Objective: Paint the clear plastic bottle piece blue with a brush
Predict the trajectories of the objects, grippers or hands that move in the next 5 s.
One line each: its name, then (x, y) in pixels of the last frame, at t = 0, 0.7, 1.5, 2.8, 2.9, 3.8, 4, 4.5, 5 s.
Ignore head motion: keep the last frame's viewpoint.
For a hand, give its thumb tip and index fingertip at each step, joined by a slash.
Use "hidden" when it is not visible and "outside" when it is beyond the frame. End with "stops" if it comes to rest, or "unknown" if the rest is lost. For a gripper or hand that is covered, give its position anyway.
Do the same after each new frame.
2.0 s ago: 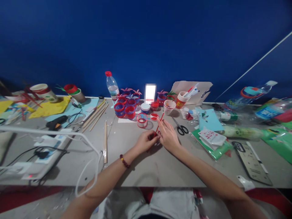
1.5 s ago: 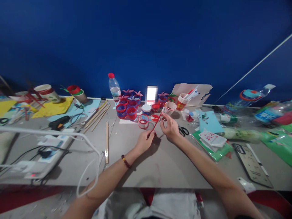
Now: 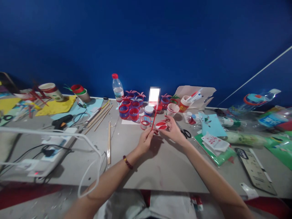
white lid with red paint inside: (162, 126) (161, 110) hidden hidden hidden hidden (158, 107) stops
white lid of blue paint jar: (149, 109) (149, 109) (149, 109) hidden hidden (154, 106) (161, 114) (159, 122) (159, 123)
right hand: (160, 129)/(164, 116) (158, 114)/(158, 105) (158, 110)/(155, 105) unknown

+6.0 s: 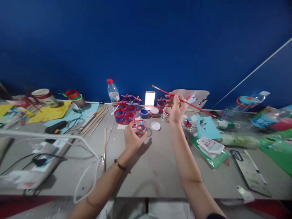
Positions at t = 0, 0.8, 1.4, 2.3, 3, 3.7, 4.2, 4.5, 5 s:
red paintbrush: (182, 100) (165, 101) (160, 105) stops
clear plastic bottle piece with red rims: (140, 128) (142, 128) (153, 135) stops
left hand: (145, 131)/(134, 121) (147, 132)/(139, 123) (158, 135)/(154, 130) (157, 140)/(157, 133) stops
right hand: (176, 95)/(168, 93) (156, 101)/(155, 103) (153, 105)/(152, 107) (150, 109)/(148, 110) stops

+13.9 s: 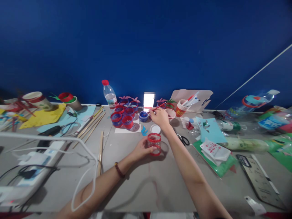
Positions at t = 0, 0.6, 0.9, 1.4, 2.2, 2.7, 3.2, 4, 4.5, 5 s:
red paintbrush: (159, 107) (159, 107) (159, 107) (160, 107) (174, 100) (199, 123) (192, 142) (189, 141) (192, 142) (189, 143)
clear plastic bottle piece with red rims: (154, 144) (154, 144) (154, 144) (154, 144) (152, 140) stops
left hand: (158, 148)/(157, 139) (158, 148)/(157, 138) (157, 148)/(157, 139) (158, 148)/(158, 139) (153, 143)/(155, 136) (147, 136)/(152, 135) stops
right hand: (151, 111)/(149, 112) (152, 110)/(150, 113) (151, 110)/(149, 112) (152, 109)/(150, 111) (162, 100)/(161, 105) (188, 117)/(186, 120) (182, 139)/(179, 139) stops

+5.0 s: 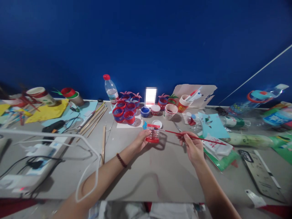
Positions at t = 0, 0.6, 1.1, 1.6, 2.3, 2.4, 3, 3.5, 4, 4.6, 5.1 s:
red paintbrush: (191, 137) (192, 137) (195, 135) (192, 138) (195, 137) (196, 137) (194, 140) (196, 141) (199, 142) (195, 141) (197, 140)
left hand: (151, 131)/(155, 129) (152, 131)/(155, 129) (150, 130)/(153, 130) (154, 133)/(158, 129) (153, 132)/(155, 130) (152, 131)/(155, 130) (156, 134)/(157, 131) stops
right hand: (185, 134)/(182, 134) (184, 134)/(181, 134) (188, 133)/(186, 133) (184, 134)/(180, 134) (186, 134)/(184, 135) (187, 134)/(184, 134) (186, 136)/(182, 137) (186, 138)/(181, 138) (190, 137)/(185, 138) (185, 138)/(181, 137) (186, 138)/(183, 137)

